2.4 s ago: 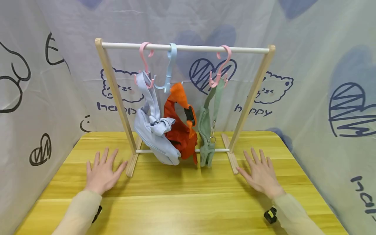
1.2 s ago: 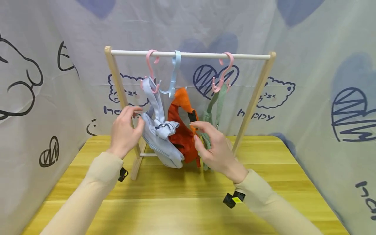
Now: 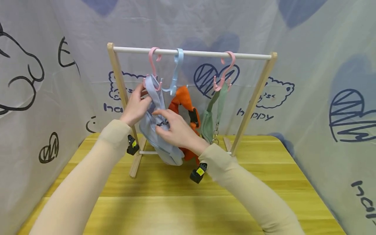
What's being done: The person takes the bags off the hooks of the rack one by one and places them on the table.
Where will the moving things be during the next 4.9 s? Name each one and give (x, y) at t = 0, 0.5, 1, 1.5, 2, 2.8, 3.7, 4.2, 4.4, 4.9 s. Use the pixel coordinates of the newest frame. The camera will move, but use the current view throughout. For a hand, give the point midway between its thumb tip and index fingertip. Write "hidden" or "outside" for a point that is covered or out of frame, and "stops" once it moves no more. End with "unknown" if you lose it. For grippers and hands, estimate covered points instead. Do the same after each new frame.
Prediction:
light blue waist bag: (160, 139) (161, 141) (168, 139) (167, 140) (165, 142) (165, 142) (162, 137) stops
left hand: (152, 91) (155, 92) (160, 95) (156, 92) (156, 90) (155, 83) (157, 80) stops
right hand: (156, 120) (160, 123) (180, 115) (183, 106) (171, 97) (171, 96) (171, 88) (169, 86) stops

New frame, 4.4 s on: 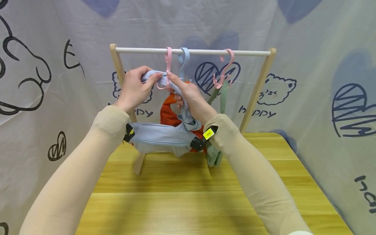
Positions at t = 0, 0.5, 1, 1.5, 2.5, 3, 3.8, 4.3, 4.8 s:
left hand: (159, 79) (159, 78) (158, 73) (159, 76) (154, 74) (154, 70) (158, 74) (160, 75) (159, 78)
right hand: (169, 85) (167, 86) (166, 90) (166, 92) (168, 91) (168, 90) (167, 89) (166, 92) (174, 100)

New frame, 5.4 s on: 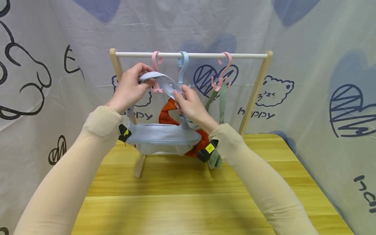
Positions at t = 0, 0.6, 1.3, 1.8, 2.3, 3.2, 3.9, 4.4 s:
light blue waist bag: (163, 136) (165, 141) (162, 153) (163, 159) (158, 167) (155, 176) (154, 179) (153, 179)
left hand: (154, 80) (156, 87) (160, 98) (160, 103) (156, 107) (146, 116) (141, 129) (140, 154)
right hand: (174, 96) (175, 106) (177, 129) (182, 144) (179, 159) (179, 164) (179, 168) (177, 171)

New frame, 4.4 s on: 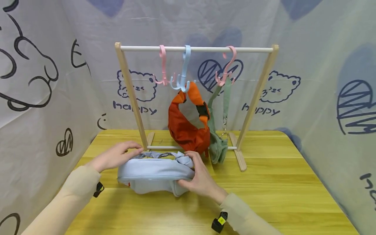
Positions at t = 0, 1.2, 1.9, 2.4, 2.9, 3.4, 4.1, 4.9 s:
light blue waist bag: (156, 173) (154, 179) (140, 184) (136, 189) (135, 189) (135, 188) (126, 186) (120, 187)
left hand: (144, 148) (135, 166) (125, 164) (118, 170) stops
right hand: (179, 166) (173, 161) (165, 164) (167, 171) (171, 176) (169, 174) (161, 174) (158, 171)

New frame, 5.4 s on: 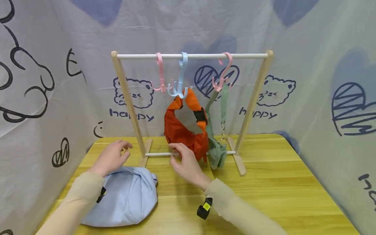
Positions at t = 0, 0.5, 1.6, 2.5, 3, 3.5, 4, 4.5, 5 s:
orange waist bag: (185, 137) (185, 137) (183, 138) (183, 141) (181, 141) (182, 141) (185, 147) stops
left hand: (132, 148) (152, 136) (164, 132) (177, 120) (183, 116) (184, 119) (181, 119) (179, 120) (177, 118)
right hand: (169, 150) (189, 122) (192, 121) (187, 131) (187, 138) (188, 139) (197, 128) (200, 111) (195, 106)

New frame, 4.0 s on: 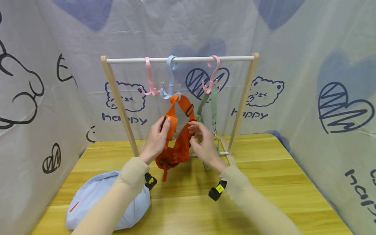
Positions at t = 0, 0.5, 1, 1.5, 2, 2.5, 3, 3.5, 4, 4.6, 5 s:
orange waist bag: (176, 149) (175, 149) (174, 150) (175, 153) (179, 153) (178, 154) (177, 153) (177, 151) (175, 148) (176, 142) (175, 141)
left hand: (172, 121) (170, 122) (169, 120) (172, 113) (172, 110) (174, 104) (174, 103) (175, 101) (174, 98) (176, 92) (177, 92)
right hand: (189, 129) (191, 112) (186, 108) (182, 113) (178, 117) (180, 112) (179, 110) (179, 111) (179, 108) stops

